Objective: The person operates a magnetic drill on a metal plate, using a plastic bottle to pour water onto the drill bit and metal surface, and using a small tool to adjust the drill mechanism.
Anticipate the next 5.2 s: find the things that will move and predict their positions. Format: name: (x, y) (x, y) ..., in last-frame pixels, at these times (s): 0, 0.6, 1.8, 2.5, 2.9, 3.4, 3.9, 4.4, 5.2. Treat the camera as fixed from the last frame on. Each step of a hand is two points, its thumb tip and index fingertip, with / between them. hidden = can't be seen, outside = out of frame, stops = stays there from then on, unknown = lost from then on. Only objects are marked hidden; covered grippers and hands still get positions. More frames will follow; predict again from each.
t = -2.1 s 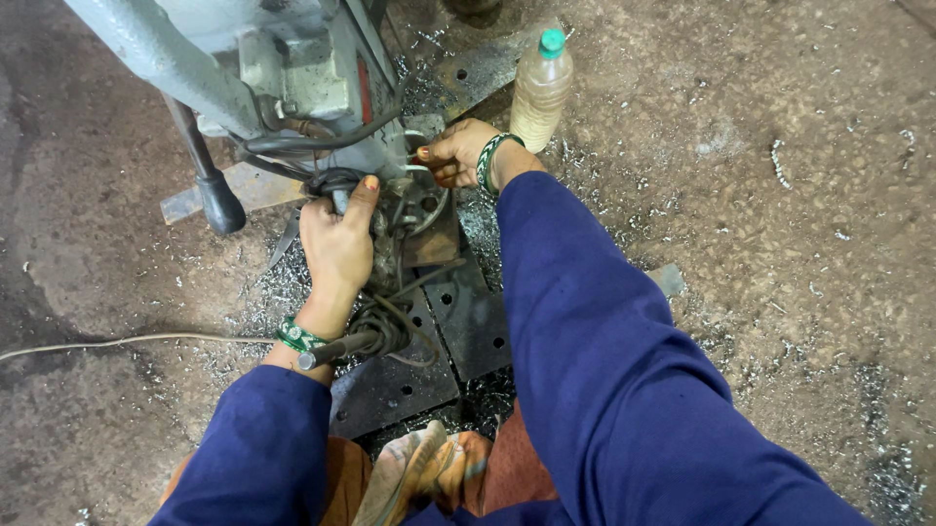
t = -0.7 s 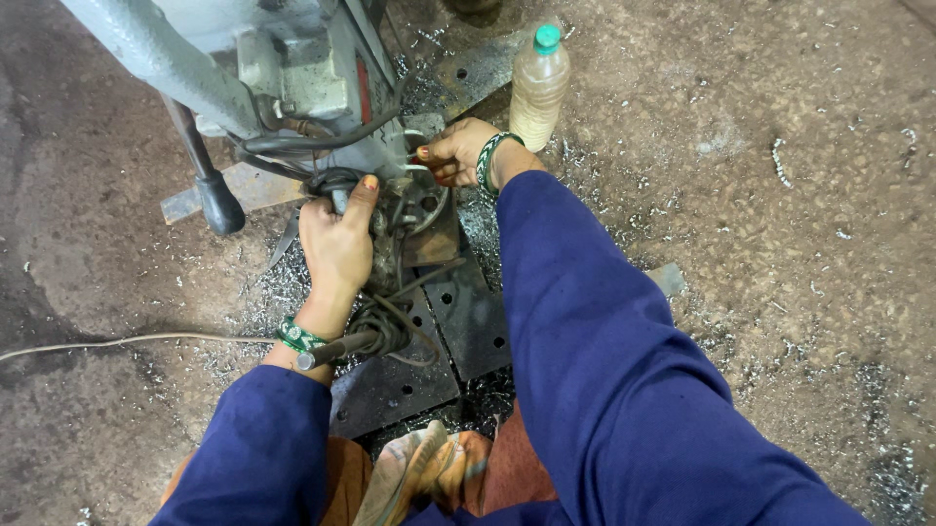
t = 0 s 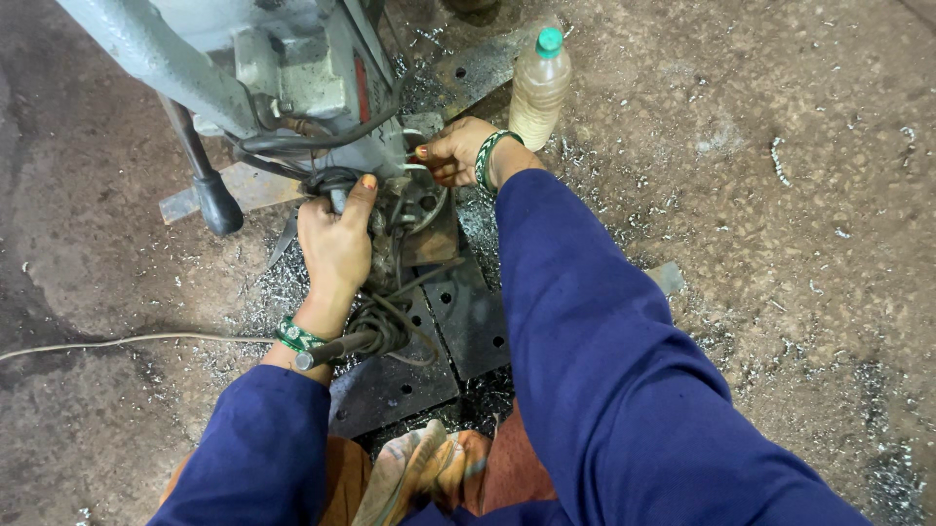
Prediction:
right hand: (420, 150)/(422, 153) (423, 149)/(422, 148) (433, 145)/(438, 149) (430, 143)/(435, 147) (433, 143)/(438, 146) (433, 142)/(436, 148) (434, 142)/(439, 146) (447, 151)/(442, 145) (444, 143)/(439, 145)

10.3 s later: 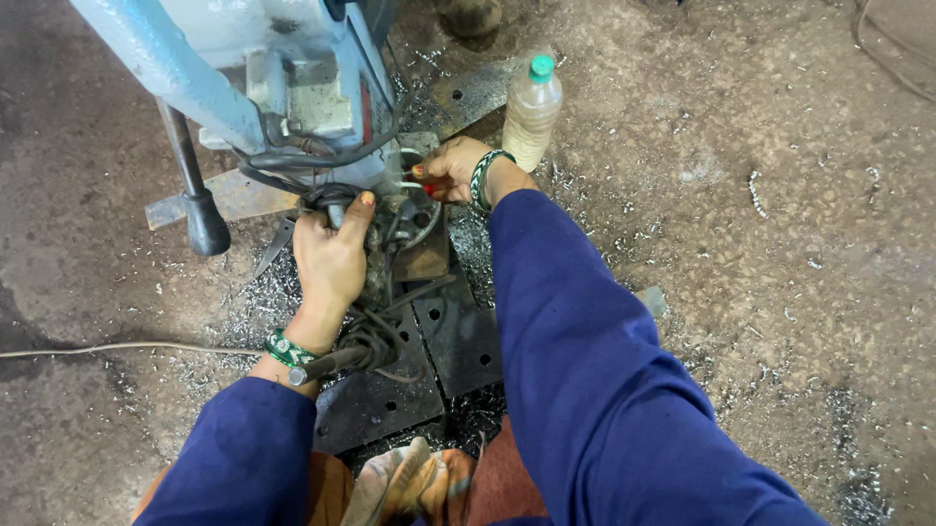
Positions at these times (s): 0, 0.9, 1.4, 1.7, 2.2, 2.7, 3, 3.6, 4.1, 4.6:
left hand: (372, 206)/(354, 222) (372, 214)/(364, 202) (366, 198)/(352, 221) (370, 199)/(350, 221) (365, 199)/(352, 222) (368, 199)/(345, 227) (367, 197)/(348, 225) (366, 199)/(350, 225) (369, 199)/(345, 227) (377, 209)/(356, 212)

